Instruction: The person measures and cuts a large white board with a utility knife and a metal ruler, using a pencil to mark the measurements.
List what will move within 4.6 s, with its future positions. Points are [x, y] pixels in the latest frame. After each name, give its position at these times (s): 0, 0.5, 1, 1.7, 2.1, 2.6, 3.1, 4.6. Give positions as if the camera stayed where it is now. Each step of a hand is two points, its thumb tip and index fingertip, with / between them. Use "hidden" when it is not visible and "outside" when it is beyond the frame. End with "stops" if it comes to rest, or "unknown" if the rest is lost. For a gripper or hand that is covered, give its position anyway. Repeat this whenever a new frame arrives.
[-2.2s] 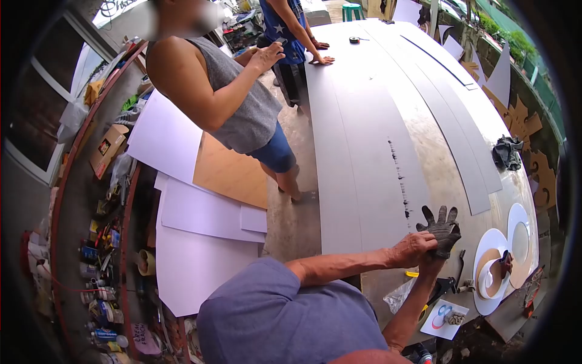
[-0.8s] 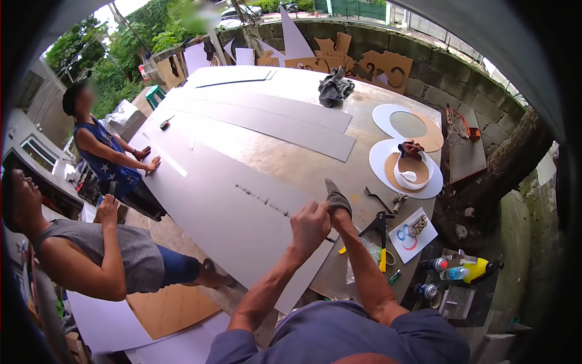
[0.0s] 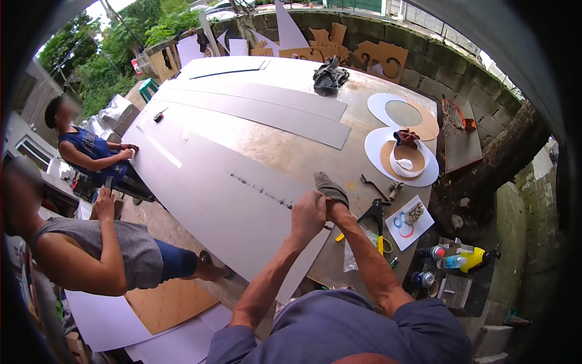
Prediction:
large grey-white board: [216, 184] [216, 184] [216, 184] [216, 184] [216, 184] [216, 184] [210, 199] [235, 221]
left hand: [322, 198]/[321, 197] [339, 232]/[332, 225] [329, 223]/[327, 222] [334, 242]/[333, 237] [326, 242]/[334, 239] [319, 257]/[322, 254] [247, 258]/[237, 258] [231, 255]/[231, 251]
right hand: [316, 201]/[318, 176] [326, 170]/[323, 163] [348, 171]/[327, 165] [342, 172]/[318, 170] [326, 192]/[300, 192] [302, 210]/[300, 223] [299, 233]/[303, 228] [304, 222]/[315, 206]

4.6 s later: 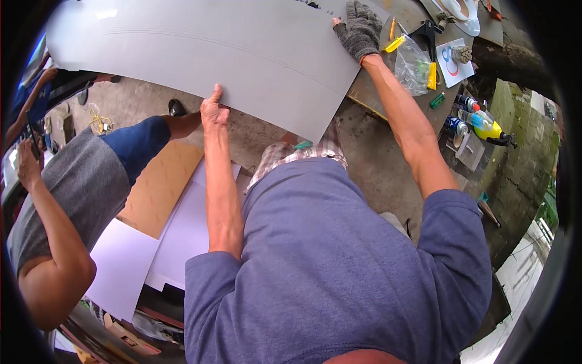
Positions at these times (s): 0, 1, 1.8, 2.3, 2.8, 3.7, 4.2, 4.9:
large grey-white board: [214, 36] [175, 26] [174, 20] [175, 23] [172, 20] [170, 25] stops
left hand: [218, 85]/[216, 80] [218, 86]/[217, 82] [148, 73]/[153, 74] [56, 72]/[44, 79] [140, 62]/[111, 70] [154, 75]/[161, 77] stops
right hand: [337, 22]/[353, 2] [331, 11]/outside [330, 2]/outside outside [330, 2]/outside [330, 2]/outside [330, 0]/outside outside

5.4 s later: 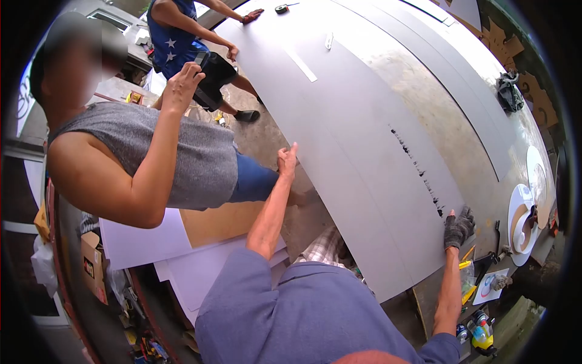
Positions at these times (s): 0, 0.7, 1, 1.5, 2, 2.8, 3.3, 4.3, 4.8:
large grey-white board: [353, 141] [335, 114] [336, 114] [330, 110] [326, 109] [353, 147] [388, 185] [354, 164] [353, 159]
left hand: [295, 144]/[289, 148] [277, 95]/[274, 98] [276, 95]/[273, 97] [276, 97]/[272, 99] [275, 96]/[271, 98] [329, 182]/[328, 189] [354, 221]/[353, 217] [348, 238]/[341, 245] [349, 239]/[343, 247]
right hand: [453, 210]/[468, 206] [459, 206]/[469, 201] [459, 206]/[469, 201] [459, 206]/[468, 201] [459, 204]/[469, 202] [456, 206]/[466, 210] [452, 210]/[463, 207] [441, 234]/[454, 218] [449, 236]/[464, 221]

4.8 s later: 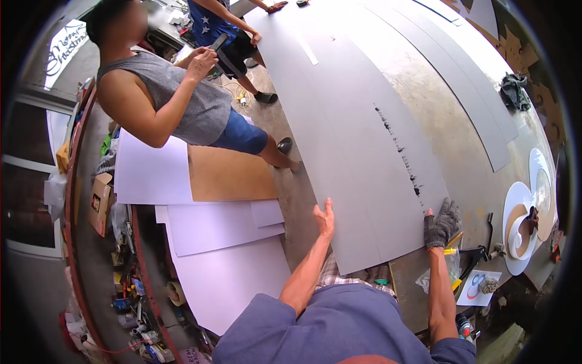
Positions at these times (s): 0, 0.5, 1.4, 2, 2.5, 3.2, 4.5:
large grey-white board: [338, 123] [335, 125] [355, 147] [341, 120] [360, 151] [342, 118] [359, 122]
left hand: [330, 199]/[325, 209] [328, 199]/[324, 207] [329, 199]/[321, 208] [318, 192]/[323, 203] [321, 192]/[328, 201] [317, 191]/[321, 202] [336, 155]/[343, 156]
right hand: [432, 212]/[449, 199] [429, 210]/[448, 199] [409, 214]/[424, 198] [414, 207]/[429, 189] unknown

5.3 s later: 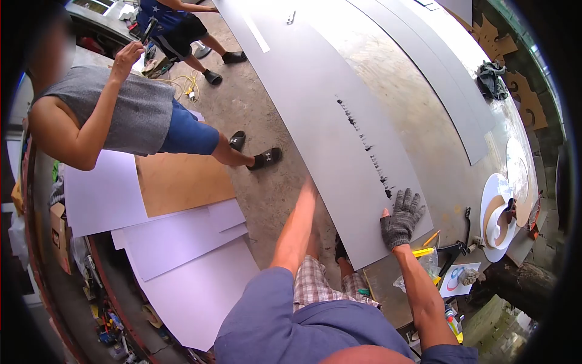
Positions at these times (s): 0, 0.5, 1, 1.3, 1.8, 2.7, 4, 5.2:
large grey-white board: [323, 105] [319, 115] [327, 131] [339, 127] [329, 137] [327, 109] [313, 111] [313, 107]
left hand: [317, 157]/[328, 154] [282, 180]/[288, 180] [287, 183]/[293, 188] [319, 182]/[324, 183] [283, 202]/[287, 204] [311, 200]/[325, 204] [291, 217]/[297, 220] [288, 157]/[296, 165]

